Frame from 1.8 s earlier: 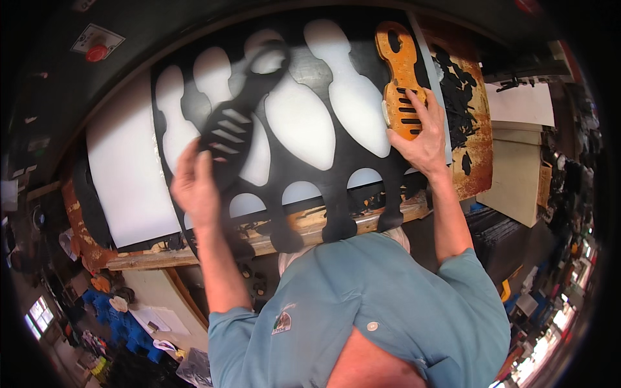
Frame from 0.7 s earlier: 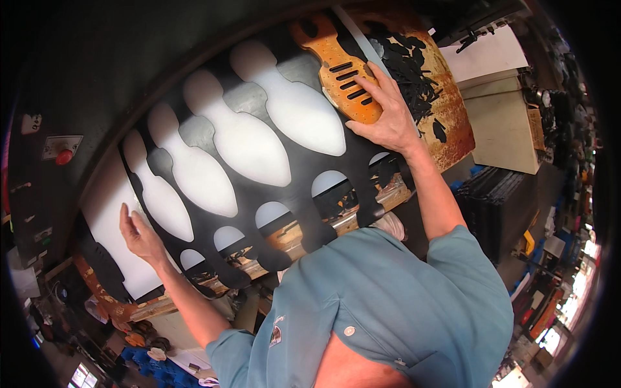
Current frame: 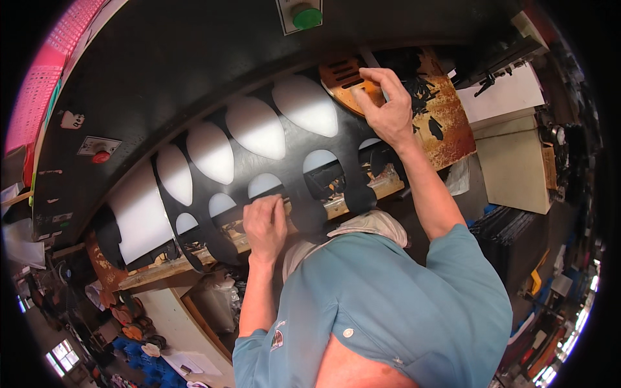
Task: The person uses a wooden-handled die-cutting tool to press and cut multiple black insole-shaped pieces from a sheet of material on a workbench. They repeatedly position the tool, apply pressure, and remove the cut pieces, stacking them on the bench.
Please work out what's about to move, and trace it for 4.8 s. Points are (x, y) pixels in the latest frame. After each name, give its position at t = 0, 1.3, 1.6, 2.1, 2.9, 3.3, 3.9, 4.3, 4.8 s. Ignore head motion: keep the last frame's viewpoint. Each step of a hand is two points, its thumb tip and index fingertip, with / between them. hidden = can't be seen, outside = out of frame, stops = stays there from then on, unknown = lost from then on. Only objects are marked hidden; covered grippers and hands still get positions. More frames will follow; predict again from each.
orange wooden cutting die: (343, 78) (341, 80) (341, 80) (329, 73) (465, 50) (367, 92) (353, 80) (359, 89) (365, 83)
black slotted insole piece: hidden hidden hidden hidden (442, 53) (374, 78) hidden hidden hidden
black sheet with cut-outs: (260, 163) (279, 161) (275, 156) (259, 149) stops
sliding press table with white cutting board: (262, 175) (281, 171) (275, 166) (260, 160) stops
left hand: (279, 201)/(278, 197) (290, 194)/(280, 199) (290, 200)/(280, 202) (274, 106)/(273, 100) (300, 108)/(295, 86) (296, 107)/(294, 87) (295, 104)/(296, 90) stops
right hand: (352, 92)/(361, 71) (348, 154)/(348, 152) (349, 154)/(350, 154) (328, 104)/(334, 63) (480, 67)/(438, 42) (412, 81)/(371, 68) (340, 109)/(347, 80) (396, 80)/(409, 67) (359, 102)/(367, 74)

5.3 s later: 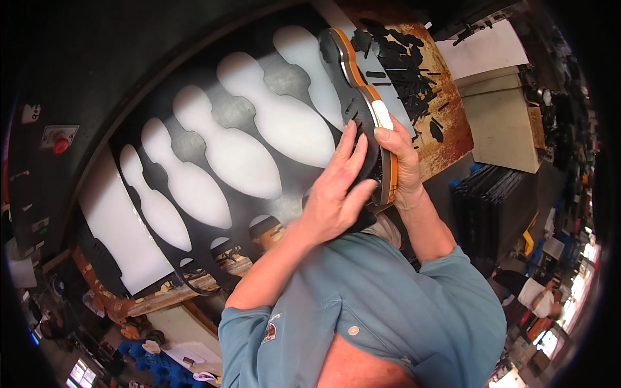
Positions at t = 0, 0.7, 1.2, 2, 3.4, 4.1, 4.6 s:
orange wooden cutting die: (376, 112) (308, 128) (312, 127) (312, 127) (312, 127) (377, 71) (343, 78)
black slotted insole piece: (355, 112) (182, 163) (178, 170) (178, 172) (116, 227) (98, 262) (98, 262)
small black scrap strips: (345, 86) (345, 86) (362, 75) (390, 33) (284, 74) hidden hidden
left hand: (375, 186)/(364, 134) (170, 223)/(159, 210) (170, 221)/(160, 210) (170, 222)/(159, 212) (124, 258)/(117, 255) (107, 238)/(98, 239) (221, 78)/(197, 69)
right hand: (376, 129)/(359, 103) (318, 155)/(318, 113) (363, 80)/(362, 77) (389, 37)/(391, 28) (285, 76)/(280, 63) (378, 116)/(395, 79) (345, 133)/(356, 82)

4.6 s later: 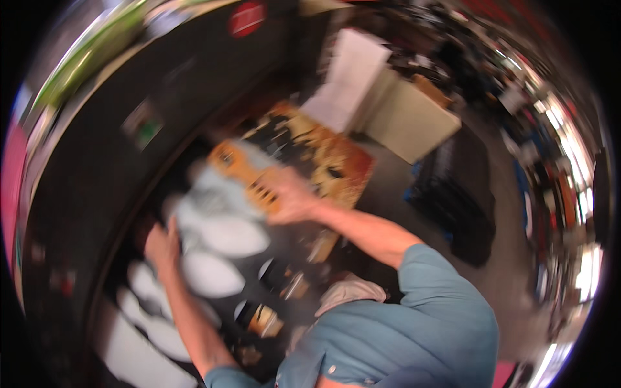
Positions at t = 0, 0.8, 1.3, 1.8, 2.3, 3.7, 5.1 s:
orange wooden cutting die: (250, 180) (233, 196) (231, 212) (250, 198) (197, 259) (173, 295) hidden
black sheet with cut-outs: (218, 262) (200, 263) (199, 281) (199, 281) (199, 281) (199, 281) (254, 283)
sliding press table with white cutting board: (223, 267) (223, 267) (223, 267) (223, 267) (223, 267) (223, 267) (234, 290)
left hand: (172, 220)/(152, 218) (239, 286)/(201, 280) (179, 315)/(159, 314) (172, 323)/(149, 323) (183, 311)/(162, 311) (195, 328)/(184, 324) (256, 316)/(253, 321)
right hand: (271, 218)/(259, 178) (259, 243)/(239, 202) (262, 245)/(240, 213) (283, 231)/(262, 199) (246, 282)/(210, 258) (229, 297)/(196, 272) (275, 254)/(282, 251)

